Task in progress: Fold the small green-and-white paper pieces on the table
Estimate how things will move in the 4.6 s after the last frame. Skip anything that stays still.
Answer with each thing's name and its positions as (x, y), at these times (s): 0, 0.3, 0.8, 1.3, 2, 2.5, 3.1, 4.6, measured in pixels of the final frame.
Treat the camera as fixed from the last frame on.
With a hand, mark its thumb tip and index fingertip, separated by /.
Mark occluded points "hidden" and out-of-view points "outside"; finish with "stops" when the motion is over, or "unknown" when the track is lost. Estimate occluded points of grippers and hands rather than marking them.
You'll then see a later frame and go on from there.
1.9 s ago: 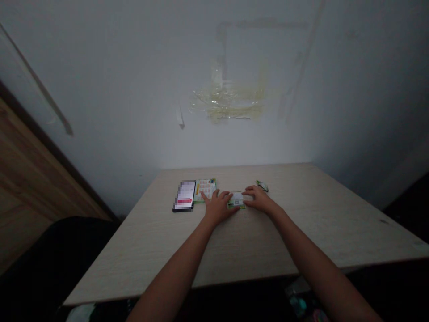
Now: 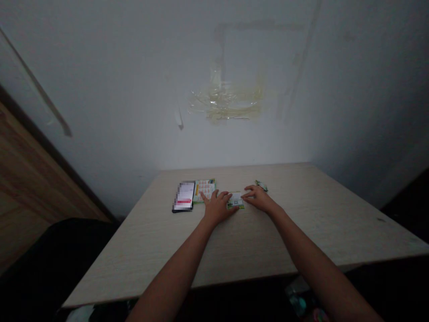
left hand: (238, 208)/(233, 195) (239, 207)/(234, 195) (239, 207)/(233, 195) (239, 207)/(234, 195) (238, 207)/(233, 195) (238, 206)/(232, 197) (235, 211)/(234, 201) (233, 207)/(233, 208)
right hand: (245, 198)/(243, 198) (244, 197)/(241, 194) (243, 196)/(240, 191) (243, 197)/(241, 192) (245, 208)/(242, 195) (244, 210)/(238, 199) (242, 209)/(238, 202) (238, 209)/(236, 204)

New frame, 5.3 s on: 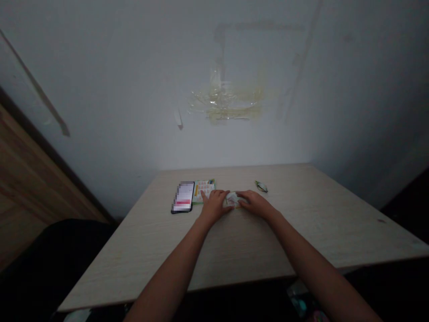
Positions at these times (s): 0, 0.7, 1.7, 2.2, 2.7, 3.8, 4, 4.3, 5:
left hand: (233, 207)/(230, 192) (232, 207)/(230, 202) (234, 208)/(233, 204) (231, 199)/(230, 196) (230, 197)/(230, 195) (232, 199)/(232, 198) stops

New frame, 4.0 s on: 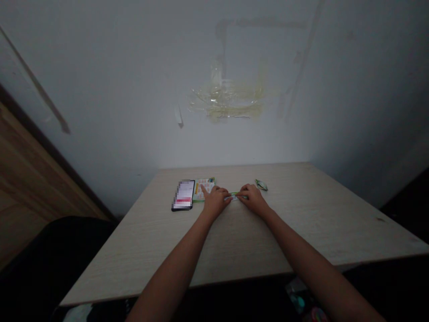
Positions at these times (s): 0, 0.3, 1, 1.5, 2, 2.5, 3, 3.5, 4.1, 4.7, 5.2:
right hand: (238, 197)/(236, 195) (238, 197)/(237, 195) (237, 198)/(237, 195) (237, 198)/(237, 196) (241, 195)/(239, 195) (242, 198)/(237, 195) (240, 199)/(238, 196) (239, 198)/(238, 194) (243, 188)/(244, 180) (245, 196)/(245, 193) (245, 197)/(241, 192)

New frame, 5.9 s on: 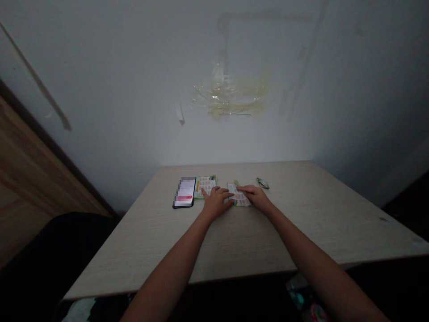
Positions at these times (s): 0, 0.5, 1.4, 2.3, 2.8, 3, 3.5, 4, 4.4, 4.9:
left hand: (234, 201)/(235, 195) (233, 201)/(231, 194) (231, 200)/(230, 196) (229, 198)/(229, 196) (229, 198)/(229, 196) (229, 198)/(229, 195) (229, 198)/(229, 195) (229, 198)/(229, 195) (229, 199)/(229, 196) (228, 195)/(229, 194)
right hand: (245, 194)/(237, 189) (238, 195)/(236, 192) (240, 196)/(234, 194) (235, 200)/(230, 193) stops

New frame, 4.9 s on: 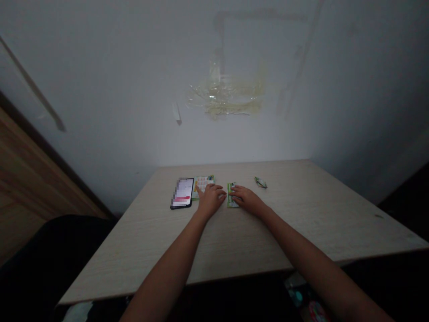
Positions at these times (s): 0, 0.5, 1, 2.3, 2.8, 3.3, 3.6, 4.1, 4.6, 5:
left hand: (226, 195)/(227, 194) (228, 195)/(228, 194) (230, 200)/(228, 195) stops
right hand: (233, 199)/(228, 195) (233, 200)/(227, 194) (235, 197)/(231, 194) (239, 203)/(232, 195) (239, 207)/(232, 195) (239, 197)/(232, 194) (238, 197)/(233, 194) (238, 197)/(234, 194) (237, 198)/(234, 194) (238, 201)/(232, 194)

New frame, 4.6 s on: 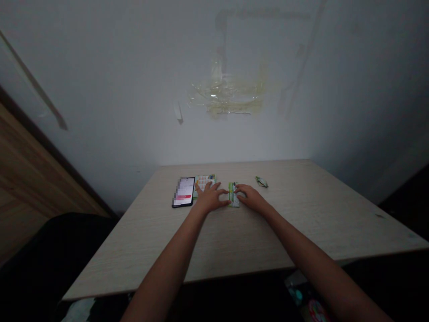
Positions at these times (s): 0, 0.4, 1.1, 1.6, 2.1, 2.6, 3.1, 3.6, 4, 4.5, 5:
right hand: (238, 197)/(234, 193) (239, 200)/(233, 193) (240, 207)/(233, 192) (239, 208)/(233, 192) (239, 200)/(238, 200) (241, 194)/(239, 193) (241, 193)/(239, 191) (241, 191)/(239, 189) (241, 188)/(238, 185) (241, 187)/(238, 183) (241, 192)/(238, 189)

